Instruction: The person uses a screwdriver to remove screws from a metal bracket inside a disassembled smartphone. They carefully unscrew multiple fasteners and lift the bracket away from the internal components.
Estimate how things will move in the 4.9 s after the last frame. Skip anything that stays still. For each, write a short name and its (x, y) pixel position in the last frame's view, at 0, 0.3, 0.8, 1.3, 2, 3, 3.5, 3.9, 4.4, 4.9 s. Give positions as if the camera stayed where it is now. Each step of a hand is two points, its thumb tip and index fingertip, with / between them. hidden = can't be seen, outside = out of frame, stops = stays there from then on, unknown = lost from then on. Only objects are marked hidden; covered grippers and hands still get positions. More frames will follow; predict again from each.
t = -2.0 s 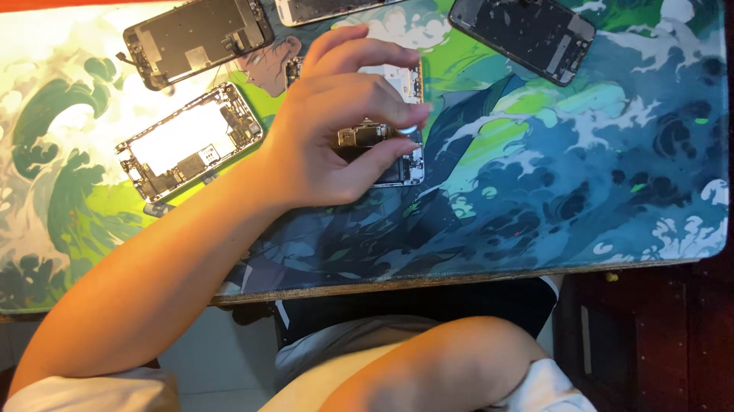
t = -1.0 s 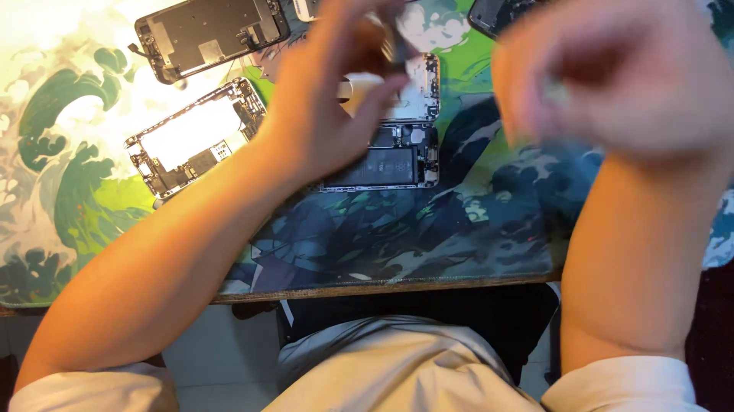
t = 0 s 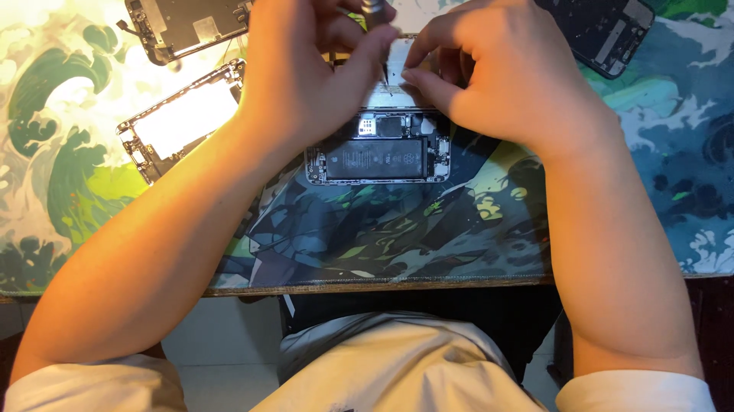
silver precision screwdriver: (374, 14) (385, 21) (380, 8) (390, 14) (414, 58) (436, 122) (438, 129) (436, 129) (429, 83) (383, 22)
left hand: (391, 32)/(370, 11) (400, 48)/(370, 20) (398, 42)/outside (407, 46)/outside (426, 91)/(423, 20) (451, 113)/(435, 115) (430, 116)/(441, 127) (446, 132)/(436, 129) (420, 105)/(459, 40) (388, 39)/(370, 18)
right hand: (415, 79)/(417, 69) (413, 77)/(421, 73) (390, 94)/(406, 86) (400, 82)/(414, 73) (443, 107)/(473, 103) (454, 116)/(479, 111) (460, 118)/(479, 110) (454, 117)/(476, 108) (446, 123)/(478, 109) (431, 79)/(442, 70)

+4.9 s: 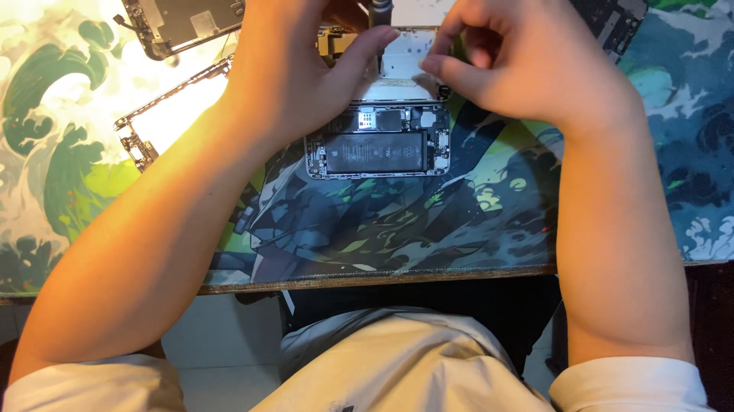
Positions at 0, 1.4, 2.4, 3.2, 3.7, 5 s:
silver precision screwdriver: (381, 14) (384, 3) outside outside stops
left hand: (386, 32)/(368, 10) (391, 31)/outside (391, 29)/outside (389, 24)/outside (387, 18)/outside (386, 20)/outside
right hand: (429, 72)/(439, 62) (397, 76)/(406, 62) (395, 69)/(405, 61) (393, 67)/(403, 60) (393, 68)/(403, 63) (391, 74)/(401, 64)

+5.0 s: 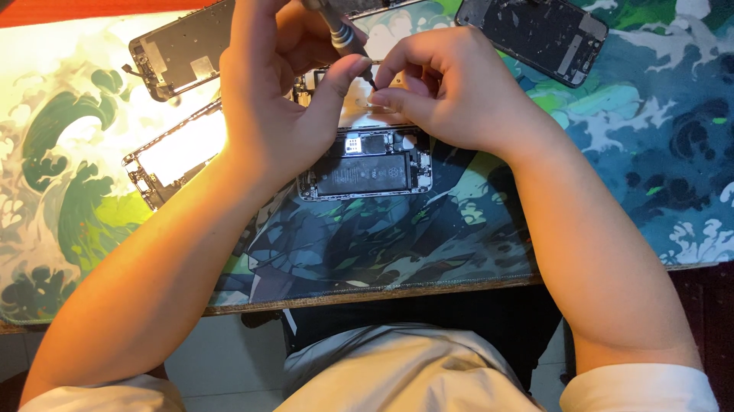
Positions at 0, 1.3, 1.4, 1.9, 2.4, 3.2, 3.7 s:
silver precision screwdriver: (341, 34) (343, 36) (343, 35) (346, 41) (366, 62) (388, 82) (374, 76)
left hand: (360, 60)/(322, 2) (363, 65)/(328, 1) (364, 64)/(328, 1) (364, 68)/(330, 10) (378, 87)/(353, 21) (395, 108)/(395, 52) (378, 102)/(375, 42)
right hand: (372, 103)/(381, 93) (372, 105)/(382, 98) (373, 106)/(383, 98) (385, 94)/(385, 81) (423, 132)/(461, 121) (427, 142)/(460, 125) (428, 142)/(459, 121)

